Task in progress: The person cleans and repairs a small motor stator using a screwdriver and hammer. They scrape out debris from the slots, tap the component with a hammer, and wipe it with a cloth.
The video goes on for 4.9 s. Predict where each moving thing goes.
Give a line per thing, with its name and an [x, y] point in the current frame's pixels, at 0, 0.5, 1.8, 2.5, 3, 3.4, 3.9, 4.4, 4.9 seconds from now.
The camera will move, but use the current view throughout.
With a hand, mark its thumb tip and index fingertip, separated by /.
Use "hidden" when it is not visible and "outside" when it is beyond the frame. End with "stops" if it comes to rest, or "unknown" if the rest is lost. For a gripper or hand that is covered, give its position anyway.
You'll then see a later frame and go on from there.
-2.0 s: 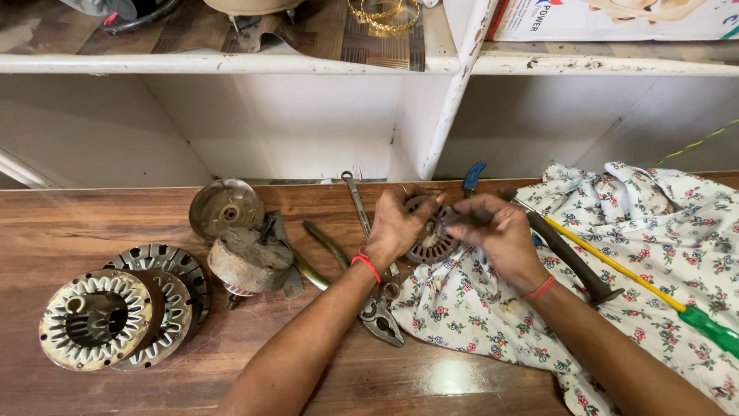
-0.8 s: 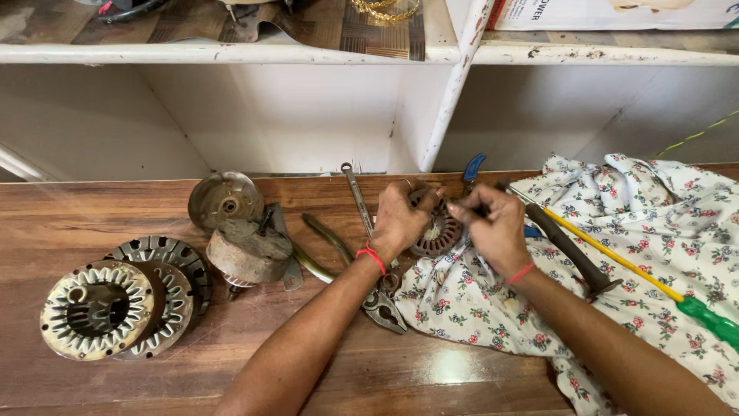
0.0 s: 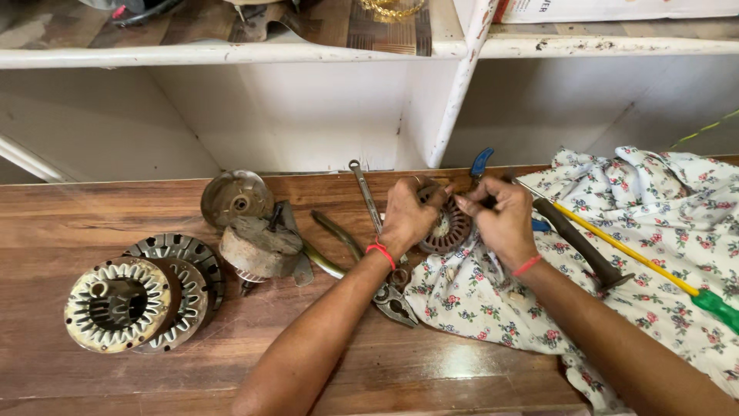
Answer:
dark flat metal scraper: [487, 201] [493, 224] [487, 202] [492, 215] [489, 202] [488, 206] [492, 228] [490, 220] [491, 208]
right hand: [461, 208]/[471, 214] [459, 220]/[470, 227] [462, 206]/[471, 211] [463, 218]/[473, 225] [463, 205]/[476, 211] [462, 207]/[471, 215] [462, 222]/[473, 230] [462, 219]/[469, 229] [466, 210]/[478, 217]

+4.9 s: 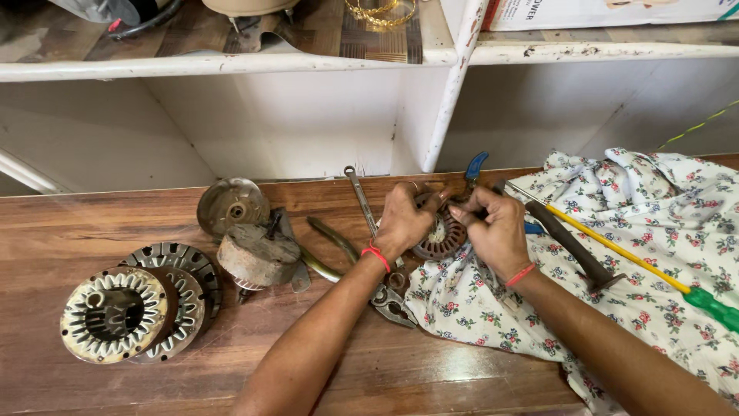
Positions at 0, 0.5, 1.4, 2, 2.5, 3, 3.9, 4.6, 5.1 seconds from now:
dark flat metal scraper: [482, 211] [484, 210] [501, 195] [502, 191] [483, 203] [474, 207] [486, 242] [485, 241] [480, 221]
left hand: [439, 196]/[436, 190] [439, 192]/[431, 190] [459, 212]/[427, 198] [435, 182]/[428, 206] [440, 184]/[431, 195] [442, 188]/[430, 199] [399, 169]/[420, 195] [449, 192]/[434, 195] [449, 193]/[429, 200]
right hand: [457, 213]/[469, 221] [453, 213]/[462, 221] [470, 192]/[478, 195] [475, 184]/[480, 184] [451, 212]/[457, 209] [458, 209]/[461, 211] [458, 233]/[470, 242] [458, 228]/[471, 239] [458, 226]/[469, 234]

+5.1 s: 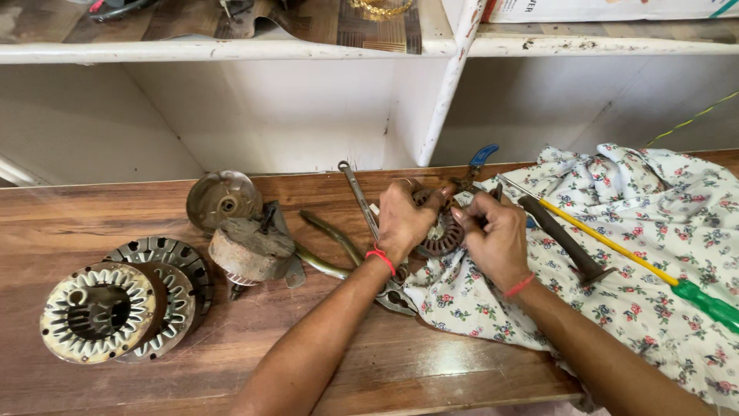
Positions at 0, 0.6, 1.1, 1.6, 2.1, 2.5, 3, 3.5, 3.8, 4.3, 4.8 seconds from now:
small rusty slotted stator: [435, 224] [436, 225] [438, 223] [438, 225] [436, 224] [434, 219] [425, 239] [444, 224] [440, 228] stops
dark flat metal scraper: [482, 216] [486, 216] [483, 234] [485, 219] [484, 230] [498, 199] [490, 191] [502, 188] [492, 195] [497, 239] [489, 215]
left hand: [451, 188]/[431, 194] [452, 191]/[429, 199] [448, 185]/[430, 191] [453, 191]/[432, 194] [449, 188]/[427, 197] [443, 185]/[425, 193] [457, 218]/[423, 226] [442, 183]/[440, 198] [446, 193]/[432, 206] [440, 188]/[425, 201] [437, 190]/[425, 209]
right hand: [459, 221]/[470, 229] [464, 220]/[473, 229] [458, 220]/[468, 231] [466, 220]/[474, 233] [458, 221]/[468, 233] [470, 202]/[477, 210] [482, 195]/[479, 187] [483, 196]/[481, 189] [468, 218]/[465, 209] [473, 233]/[464, 232] [476, 224]/[465, 222]

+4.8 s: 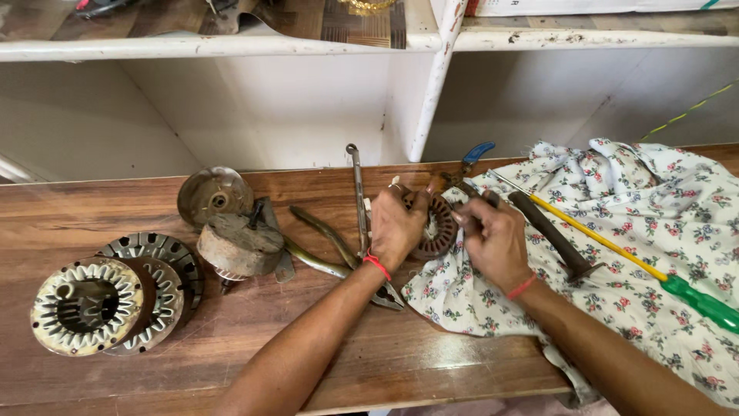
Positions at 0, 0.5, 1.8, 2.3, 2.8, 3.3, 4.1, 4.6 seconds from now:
small rusty slotted stator: [427, 225] [432, 229] [430, 230] [408, 206] [408, 214] [416, 215] [370, 177] [364, 181]
dark flat metal scraper: [482, 214] [477, 208] [491, 228] [483, 206] [452, 220] [465, 220] [385, 240] [472, 249]
steel ring spanner: [360, 205] [360, 205] [558, 162] [580, 234] stops
white floral cloth: [592, 265] [592, 265] [592, 265] [592, 265] [592, 265] [592, 265] [588, 278] [583, 283]
left hand: [429, 189]/[418, 208] [436, 191]/[420, 204] [418, 184]/[415, 198] [377, 155]/[403, 173] [394, 178]/[389, 182] [429, 185]/[423, 186] [360, 138]/[361, 145] [360, 142]/[361, 152]
right hand: [469, 223]/[457, 221] [477, 224]/[481, 205] [523, 97]/[524, 90] [481, 227]/[488, 206] [441, 221]/[444, 210] [454, 228]/[448, 218] [387, 255]/[392, 254] [459, 283]/[468, 262]

